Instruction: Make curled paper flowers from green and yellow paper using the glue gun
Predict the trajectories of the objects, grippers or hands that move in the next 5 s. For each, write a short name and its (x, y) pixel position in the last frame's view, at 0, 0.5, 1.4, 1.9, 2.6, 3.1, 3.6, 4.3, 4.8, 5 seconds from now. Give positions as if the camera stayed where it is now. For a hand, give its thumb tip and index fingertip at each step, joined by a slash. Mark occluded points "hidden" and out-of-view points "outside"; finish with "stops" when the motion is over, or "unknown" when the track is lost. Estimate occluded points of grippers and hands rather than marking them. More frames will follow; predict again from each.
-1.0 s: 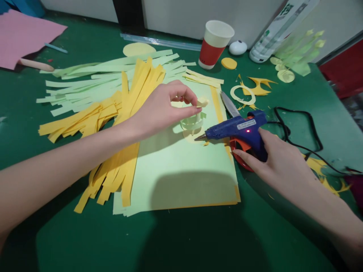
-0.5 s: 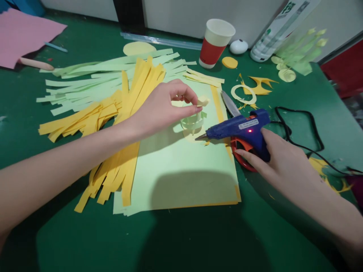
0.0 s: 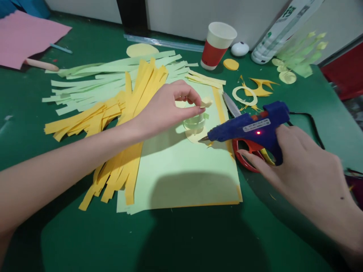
blue hot glue gun: (255, 127) (250, 116) (359, 120) (330, 143) stops
curled green and yellow paper flower: (196, 123) (197, 122) (202, 120) (205, 125) (211, 125) (218, 117) (213, 123) (205, 124) (203, 127) (203, 128)
left hand: (204, 110)/(199, 110) (205, 109)/(200, 111) (211, 103)/(203, 105) (214, 113)/(205, 113) (223, 114)/(211, 115) (205, 102)/(209, 97) (190, 153)/(191, 148) stops
right hand: (243, 154)/(264, 139) (256, 145)/(272, 138) (330, 126)/(345, 148) (309, 111)/(298, 112) (224, 120)/(225, 109) (233, 120)/(237, 109) (225, 120)/(230, 104) (220, 127)/(230, 106) (217, 126)/(227, 109) (216, 128)/(224, 110)

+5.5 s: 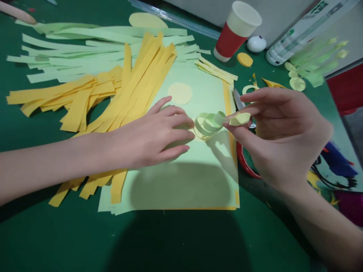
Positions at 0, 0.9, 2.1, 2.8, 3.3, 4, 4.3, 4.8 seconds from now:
curled green and yellow paper flower: (212, 123) (211, 123) (219, 121) (218, 122) (217, 122) (220, 122) (223, 123) (225, 121)
left hand: (190, 147)/(192, 144) (190, 147)/(192, 144) (189, 147)/(191, 142) (188, 147)/(191, 142) (188, 138)/(185, 140) (186, 142)/(192, 136) stops
right hand: (227, 129)/(244, 94) (226, 125)/(231, 101) (225, 120)/(226, 115) (224, 122)/(226, 120) (222, 123)/(226, 121) (223, 122)/(224, 122) (226, 123)/(226, 121) (229, 122)/(227, 121)

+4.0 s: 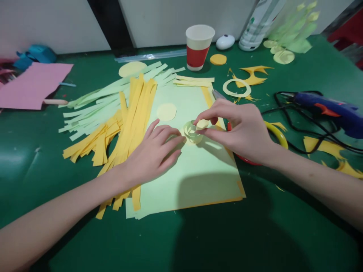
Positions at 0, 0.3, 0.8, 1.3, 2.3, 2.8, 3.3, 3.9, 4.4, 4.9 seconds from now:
left hand: (179, 151)/(184, 144) (179, 151)/(185, 145) (179, 150)/(185, 143) (180, 150)/(185, 142) (181, 156)/(186, 152) (196, 180)/(206, 186) outside (235, 230)/(245, 194) outside/(267, 258) outside

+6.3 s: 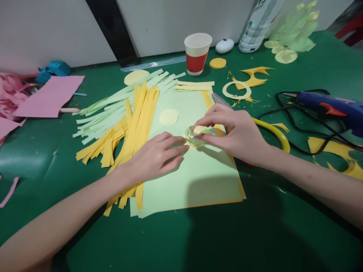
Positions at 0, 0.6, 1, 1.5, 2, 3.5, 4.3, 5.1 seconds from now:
left hand: (182, 157)/(188, 150) (183, 157)/(189, 150) (182, 156)/(189, 150) (183, 156)/(189, 149) (183, 156)/(189, 150) (187, 159)/(187, 148) (179, 149)/(180, 148) (180, 150)/(181, 138)
right hand: (197, 134)/(194, 134) (195, 132)/(196, 134) (195, 131)/(196, 136) (196, 131)/(196, 138) (197, 133)/(198, 138) (196, 132)/(202, 138) stops

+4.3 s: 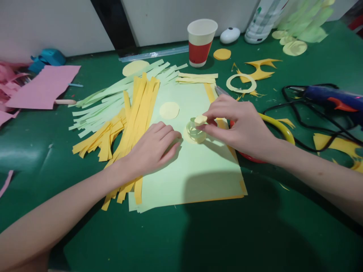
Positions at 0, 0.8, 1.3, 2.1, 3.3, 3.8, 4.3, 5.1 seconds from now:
left hand: (180, 143)/(180, 143) (180, 144)/(182, 132) (184, 151)/(190, 119) (182, 147)/(187, 118) (181, 146)/(185, 134) (182, 146)/(186, 135) (181, 146)/(186, 138) (181, 146)/(186, 139)

